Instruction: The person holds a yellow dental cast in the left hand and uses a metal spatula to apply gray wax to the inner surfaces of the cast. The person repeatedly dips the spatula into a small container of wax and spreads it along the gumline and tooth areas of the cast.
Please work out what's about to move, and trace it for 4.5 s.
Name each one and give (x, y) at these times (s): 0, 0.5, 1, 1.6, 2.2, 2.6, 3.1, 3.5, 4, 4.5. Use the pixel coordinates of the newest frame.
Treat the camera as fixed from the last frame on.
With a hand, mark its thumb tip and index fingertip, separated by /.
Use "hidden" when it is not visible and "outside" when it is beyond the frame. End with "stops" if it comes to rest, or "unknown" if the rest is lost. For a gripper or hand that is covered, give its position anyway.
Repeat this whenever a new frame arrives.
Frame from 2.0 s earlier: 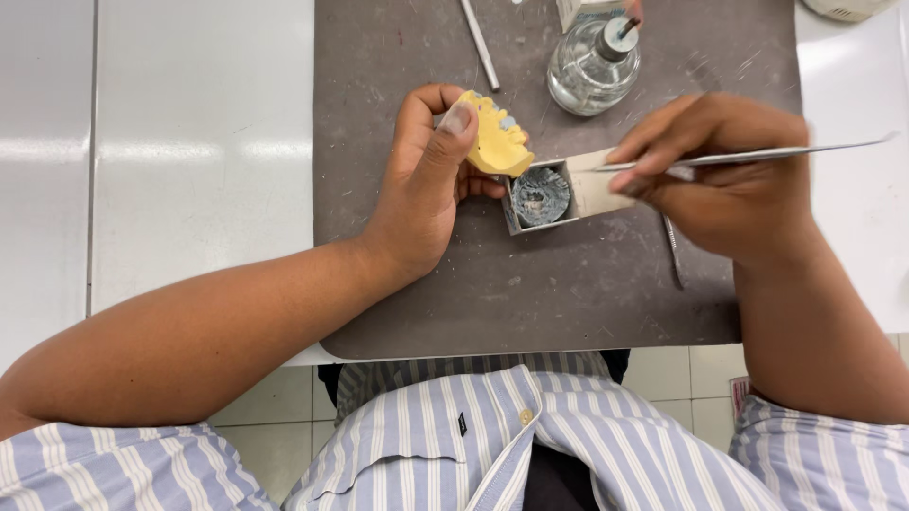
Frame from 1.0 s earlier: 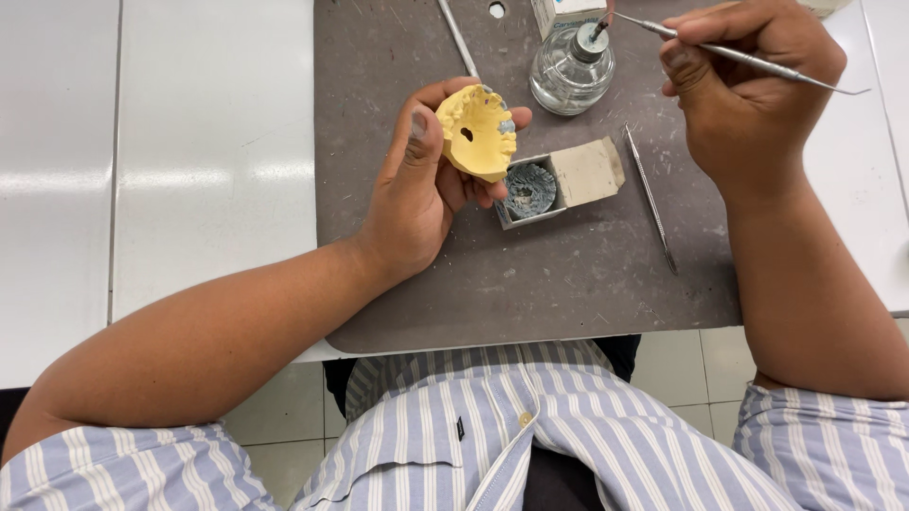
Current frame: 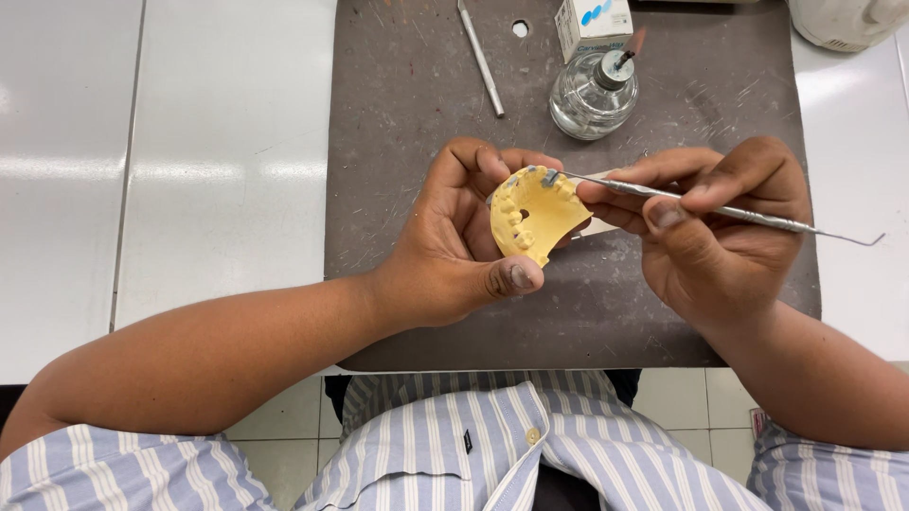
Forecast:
yellow dental cast: (535, 214) (535, 218) (534, 223) (529, 222) (507, 191) (507, 195) (511, 169) (489, 146) (493, 147) (501, 142)
metal wax spatula with curved tips: (717, 209) (713, 222) (716, 222) (712, 222) (727, 196) (778, 148) (788, 107) (660, 186) (625, 182) (635, 181)
right hand: (673, 205)/(697, 187) (667, 217)/(698, 194) (668, 220)/(696, 198) (667, 219)/(694, 196) (698, 186)/(728, 167) (747, 139)/(778, 133) (748, 83)/(777, 88) (594, 198)/(612, 193) (559, 206)/(577, 203) (569, 202)/(583, 196)

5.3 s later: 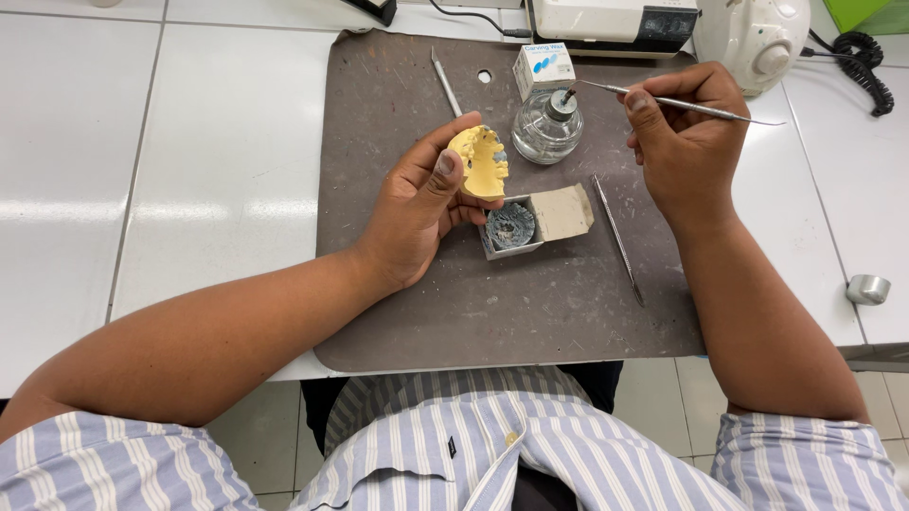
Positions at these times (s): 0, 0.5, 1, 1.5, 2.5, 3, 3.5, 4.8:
yellow dental cast: (479, 162) (465, 193) (471, 211) (483, 232) (485, 236) (484, 236) (465, 205) (468, 191)
metal wax spatula with curved tips: (680, 104) (687, 103) (630, 205) (626, 218) (623, 222) (622, 219) (635, 183) (688, 114)
left hand: (449, 154)/(478, 122) (407, 153)/(493, 159) (423, 154)/(505, 187) (445, 200)/(497, 207) (452, 204)/(495, 209) (450, 206)/(493, 208) (423, 184)/(471, 170) (434, 166)/(475, 156)
right hand: (636, 91)/(652, 104) (644, 89)/(662, 104) (612, 206)/(628, 189) (604, 224)/(625, 204) (595, 234)/(621, 215) (598, 229)/(622, 209) (578, 194)/(605, 184) (637, 96)/(661, 108)

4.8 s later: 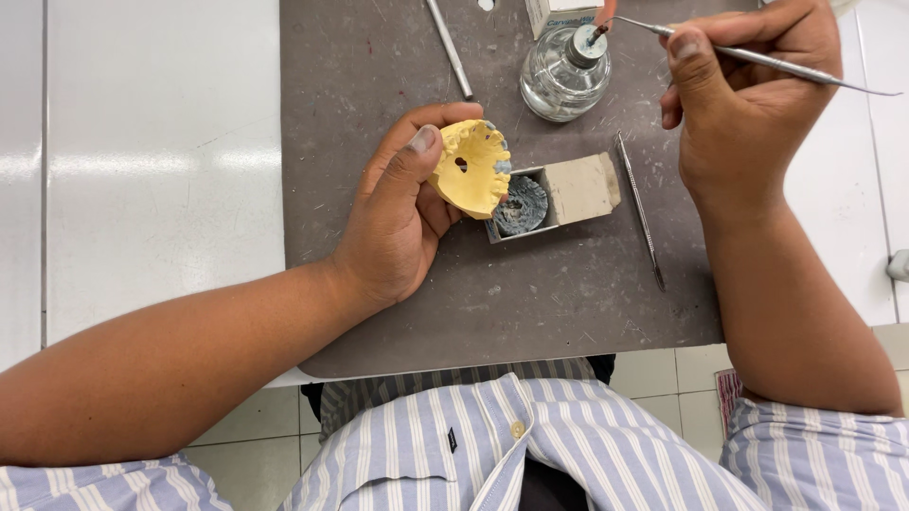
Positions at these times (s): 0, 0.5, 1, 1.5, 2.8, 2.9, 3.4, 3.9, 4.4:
yellow dental cast: (470, 168) (477, 160) (487, 151) (510, 213) (511, 225) (512, 225) (488, 186) (476, 148) (478, 145)
metal wax spatula with curved tips: (756, 58) (749, 51) (758, 46) (680, 214) (668, 227) (669, 227) (672, 162) (625, 155) (628, 158)
left hand: (427, 138)/(478, 120) (417, 126)/(486, 110) (468, 161)/(474, 106) (521, 294)/(468, 191) (527, 311)/(475, 203) (524, 310)/(473, 203) (473, 241)/(455, 152) (474, 163)/(450, 125) (481, 161)/(455, 117)
right hand: (690, 33)/(719, 49) (686, 16)/(718, 40) (702, 12)/(723, 29) (643, 203)/(681, 176) (622, 223)/(635, 208) (622, 226)/(635, 208) (614, 162)/(643, 149) (540, 185)/(566, 178) (546, 185)/(575, 182)

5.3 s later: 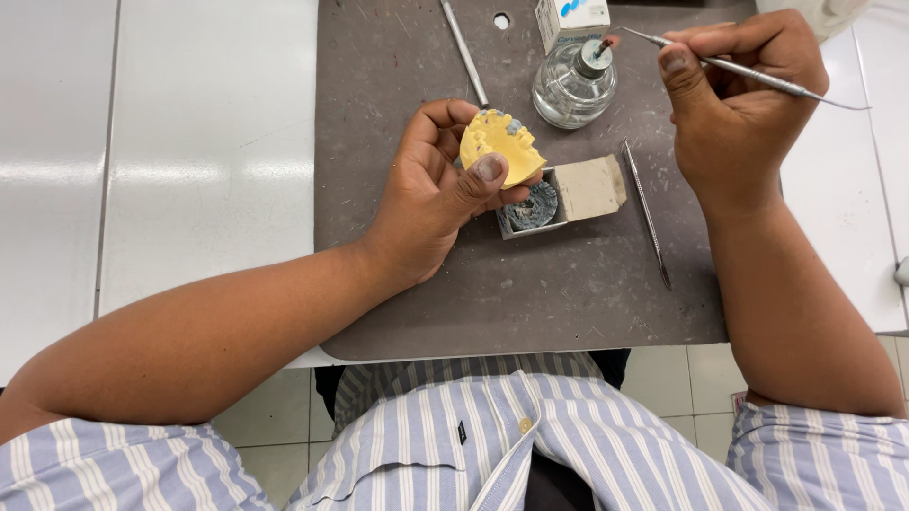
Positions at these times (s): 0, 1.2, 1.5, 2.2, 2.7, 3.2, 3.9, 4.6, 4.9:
yellow dental cast: (501, 148) (506, 141) (512, 155) (511, 184) (512, 185) (512, 186) (514, 188) (490, 177) (489, 170)
metal wax spatula with curved tips: (743, 71) (739, 68) (699, 124) (663, 190) (666, 200) (665, 199) (670, 197) (754, 67) (737, 65)
left hand: (494, 156)/(482, 118) (459, 129)/(503, 99) (460, 147)/(507, 110) (514, 248)/(476, 169) (515, 249)/(477, 170) (515, 249)/(477, 169) (515, 247)/(480, 168) (424, 140)/(496, 144) (429, 132)/(498, 132)
right hand: (673, 44)/(705, 56) (673, 44)/(704, 53) (660, 116)/(681, 102) (620, 185)/(651, 160) (611, 191)/(640, 166) (612, 189)/(641, 166) (625, 191)/(650, 167) (721, 78)/(727, 72) (701, 76)/(694, 77)

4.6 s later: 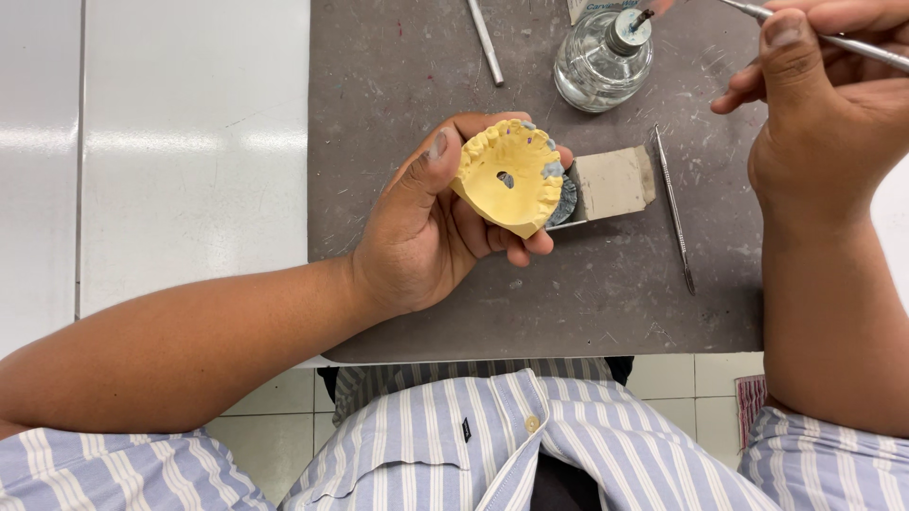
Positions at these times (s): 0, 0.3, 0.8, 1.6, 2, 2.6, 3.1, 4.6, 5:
yellow dental cast: (508, 176) (507, 167) (507, 167) (491, 139) (487, 133) (490, 135) (491, 136) (537, 211) (551, 268)
metal wax spatula with curved tips: (838, 41) (817, 39) (816, 39) (787, 49) (678, 148) (667, 157) (814, 79) (730, 222) (753, 275)
left hand: (432, 133)/(516, 135) (438, 121)/(520, 119) (445, 120)/(530, 116) (429, 100)/(522, 112) (430, 100)/(504, 117) (436, 103)/(506, 114) (440, 103)/(500, 101) (538, 293)/(499, 187) (546, 369)/(502, 233)
right hand: (793, 55)/(801, 46) (769, 51)/(760, 52) (744, 32)/(738, 54) (726, 46)/(734, 63) (580, 167)/(608, 163) (573, 176)/(599, 170) (731, 84)/(747, 71) (686, 208)/(704, 184) (737, 276)/(736, 222)

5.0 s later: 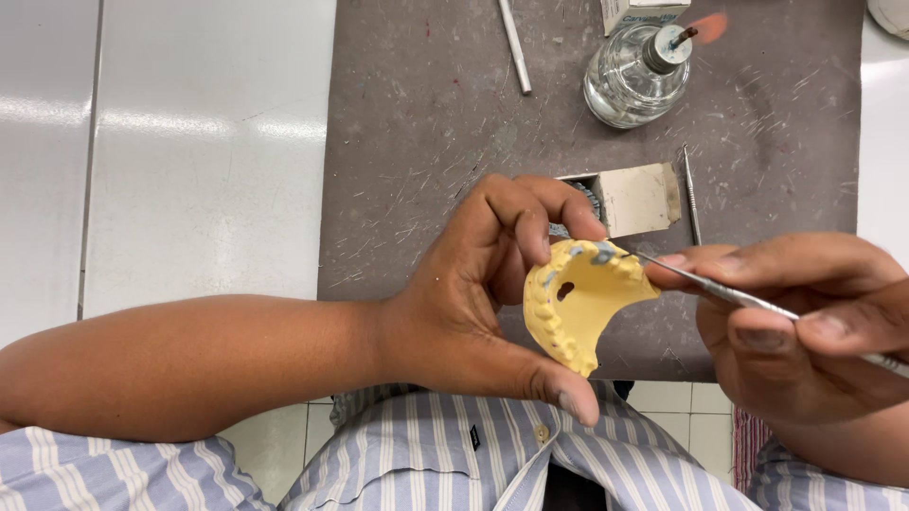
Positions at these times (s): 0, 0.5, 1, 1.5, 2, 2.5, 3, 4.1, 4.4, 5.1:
yellow dental cast: (582, 301) (585, 316) (582, 315) (582, 314) (581, 314) (580, 313) (564, 263) (532, 210) (483, 86) (476, 143)
metal wax spatula with curved tips: (788, 317) (795, 354) (784, 356) (780, 358) (778, 360) (783, 359) (849, 239) outside (804, 79) (884, 210)
left hand: (570, 407)/(532, 259) (570, 427)/(534, 280) stops
right hand: (771, 315)/(774, 260) (804, 367)/(740, 315) (790, 364)/(723, 307) (779, 369)/(704, 304) (783, 374)/(712, 313) (786, 365)/(711, 304) (824, 285)/(843, 258) outside/(885, 55) (759, 71)/(767, 60) (758, 245)/(794, 206)

